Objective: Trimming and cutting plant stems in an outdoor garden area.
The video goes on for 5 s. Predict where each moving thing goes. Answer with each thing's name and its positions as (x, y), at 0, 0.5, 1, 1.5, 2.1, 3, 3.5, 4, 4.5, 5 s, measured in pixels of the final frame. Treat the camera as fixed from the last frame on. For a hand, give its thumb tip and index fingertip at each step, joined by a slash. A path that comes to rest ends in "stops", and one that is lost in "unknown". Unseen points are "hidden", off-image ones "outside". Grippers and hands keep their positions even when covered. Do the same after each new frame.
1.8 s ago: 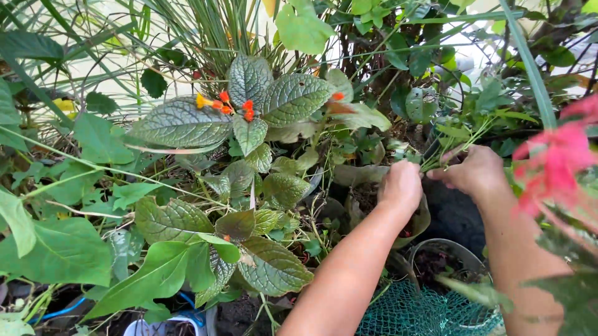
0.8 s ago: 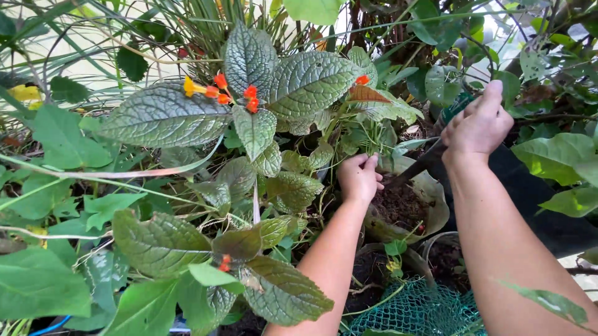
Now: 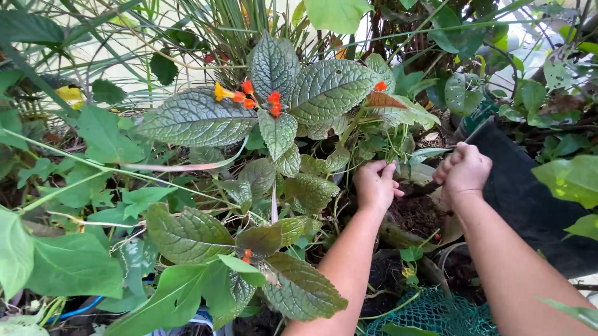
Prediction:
long worn knife with dark handle: (426, 189) (441, 170) hidden hidden hidden (421, 222) (439, 249) (448, 216) (431, 228) (471, 257)
left hand: (394, 164)/(391, 163) (387, 160)/(386, 158) (390, 157)/(386, 155) (389, 156)/(385, 155) (387, 154)/(383, 151) (392, 159)/(390, 155) (394, 159)/(394, 155) (393, 162)/(390, 158) (388, 163)/(387, 158) (394, 163)/(392, 158)
right hand: (462, 141)/(462, 163) (500, 112)/(494, 134) (433, 149)/(434, 163) (419, 147)/(425, 164) (420, 156)/(425, 177) (438, 244)/(437, 238) (477, 280)/(461, 262) (476, 246)/(487, 226) (449, 257)/(443, 239) (513, 301)/(495, 267)

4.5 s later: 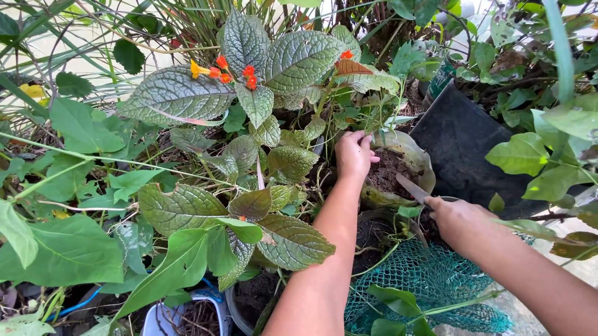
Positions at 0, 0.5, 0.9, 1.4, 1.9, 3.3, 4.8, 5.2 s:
long worn knife with dark handle: (416, 191) (455, 212) (442, 155) (412, 121) (395, 148) (372, 109) (362, 117) (400, 132)
bunch of leafy green vine cuttings: (374, 116) (377, 115) (374, 116) (376, 120) (373, 121) (388, 121) (386, 127) (376, 128)
left hand: (369, 136)/(368, 132) (375, 135)/(372, 131) (371, 135)/(369, 131) (364, 140)/(362, 137) (373, 148)/(373, 143) (354, 135)/(350, 135) (367, 145)/(371, 134) (356, 136)/(359, 136)
right hand: (436, 216)/(428, 201) (496, 245)/(478, 218) (450, 179)/(442, 173) (381, 143)/(386, 137) (368, 132)/(383, 135) (379, 153)/(390, 150) (375, 161)/(378, 155) (407, 144)/(416, 152)

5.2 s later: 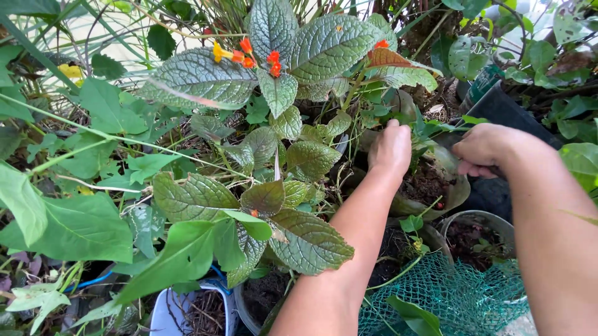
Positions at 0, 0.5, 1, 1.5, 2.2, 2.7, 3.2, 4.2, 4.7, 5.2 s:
long worn knife with dark handle: (448, 141) (483, 170) (453, 168) hidden hidden (423, 179) (418, 182) (441, 190) (452, 195) (440, 199)
bunch of leafy green vine cuttings: (425, 133) (433, 139) (434, 143) (434, 153) (426, 155) (433, 180) stops
left hand: (399, 139)/(402, 139) (398, 141)/(397, 137) (407, 137)/(405, 140) (400, 137)/(401, 140) (397, 148)/(399, 145) (383, 160)/(396, 129) (384, 179)/(389, 155) (392, 187)/(381, 164) (408, 212)/(408, 192) (396, 214)/(393, 208)
right hand: (454, 156)/(464, 166) (527, 176)/(516, 168) (486, 176)/(478, 170) (427, 194)/(431, 192) (451, 194)/(455, 189) (447, 174)/(448, 172) (441, 172)/(442, 172) (436, 203)/(422, 196) (448, 202)/(458, 208) (434, 207)/(437, 212)

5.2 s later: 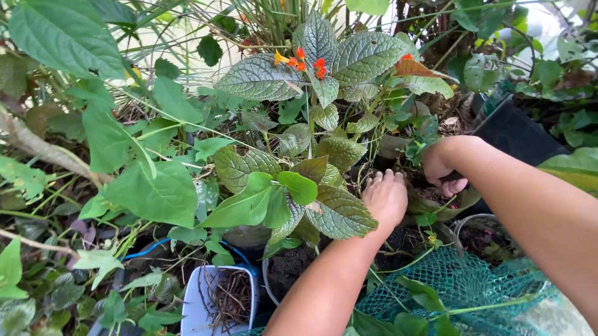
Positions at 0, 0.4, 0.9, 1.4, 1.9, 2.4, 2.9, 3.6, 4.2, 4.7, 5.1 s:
long worn knife with dark handle: (449, 176) (440, 188) (422, 209) (424, 209) (404, 212) (451, 247) (418, 213) (193, 245) outside hidden hidden
left hand: (397, 186)/(396, 181) (392, 192)/(393, 178) (383, 204)/(385, 199) (383, 207)/(376, 181) (385, 206)/(378, 184) (394, 197)/(395, 183) (405, 188)/(393, 182) outside/(161, 254) outside outside outside
right hand: (442, 184)/(446, 189) (422, 191)/(441, 198) (446, 221)/(456, 225) (430, 239)/(432, 209) (413, 253)/(410, 227) (464, 268)/(445, 241) (403, 242)/(401, 242) (158, 322)/(190, 264) outside unknown

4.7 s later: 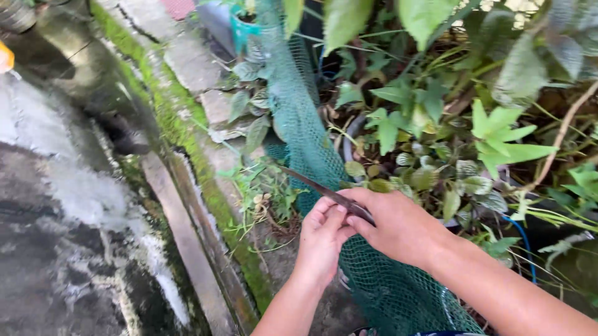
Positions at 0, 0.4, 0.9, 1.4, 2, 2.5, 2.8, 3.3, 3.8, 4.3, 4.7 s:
long worn knife with dark handle: (332, 195) (280, 193) (286, 181) (307, 165) (326, 152) (331, 145) (332, 146) (327, 141) (315, 153) (310, 145) (312, 145)
upright green cutting with broad pale leaves: (250, 187) (250, 187) (243, 181) (242, 161) (257, 122) (301, 136) (294, 139) (291, 137) (280, 144) (275, 136) (275, 132)
thin leafy vine with long curved tip: hidden hidden (248, 189) (248, 189) (248, 189) (248, 189) (248, 189) (248, 189) (248, 189) (248, 189) (224, 166)
left hand: (340, 204)/(349, 198) (274, 207)/(279, 198) (245, 213)/(239, 215) (233, 200)/(231, 200) (271, 172)/(269, 170) (253, 174)/(265, 170) (297, 270)/(294, 266) (214, 243)/(215, 250) (260, 204)/(258, 201) (257, 171)/(256, 173) (264, 175)/(256, 174)
right hand: (350, 223)/(334, 193) (292, 217)/(290, 216) (291, 208)/(288, 198) (307, 196)/(302, 182) (308, 185)/(309, 179) (315, 172)/(317, 174) (314, 173)/(316, 173) (309, 175)/(312, 173) (295, 182)/(296, 178) (290, 175)/(293, 173) (294, 171)/(295, 170)

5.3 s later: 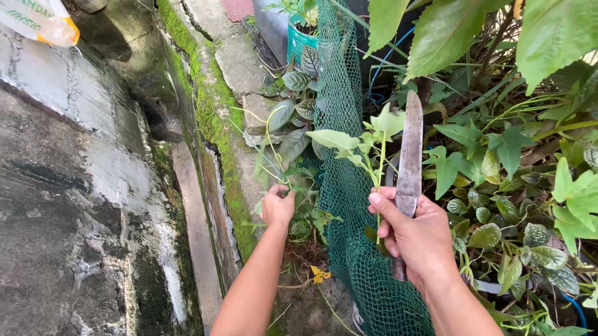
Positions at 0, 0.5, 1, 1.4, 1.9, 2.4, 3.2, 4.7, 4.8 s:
long worn knife with dark handle: (409, 173) (418, 178) (418, 171) (418, 172) (414, 171) (410, 171) (409, 169) (383, 174) (389, 169)
upright green cutting with broad pale leaves: (372, 149) (380, 154) (380, 148) (379, 148) (375, 149) (371, 150) (371, 147) (344, 144) (344, 140)
thin leafy vine with long curved tip: (271, 159) (256, 159) (267, 164) (264, 170) (260, 175) (260, 187) (253, 211) stops
small leafy cutting with thin rooted stem: (306, 215) (306, 215) (304, 193) (302, 194) (299, 194) (295, 201) (282, 210) (346, 190) (349, 188)
left hand: (293, 193)/(287, 192) (286, 167)/(282, 169) (289, 176)/(287, 178) (286, 182)/(286, 181) (289, 186)/(282, 183) (255, 190)/(247, 172) (255, 218)/(252, 216) (337, 193)/(332, 178) (331, 186)/(328, 174)
right hand: (374, 198)/(373, 195) (380, 206)/(379, 201) (381, 200)/(381, 198) (381, 203)/(383, 200) (378, 202)/(380, 200) (376, 202)/(377, 199) (376, 198)/(377, 196) (356, 207)/(358, 204) (359, 204)/(362, 199)

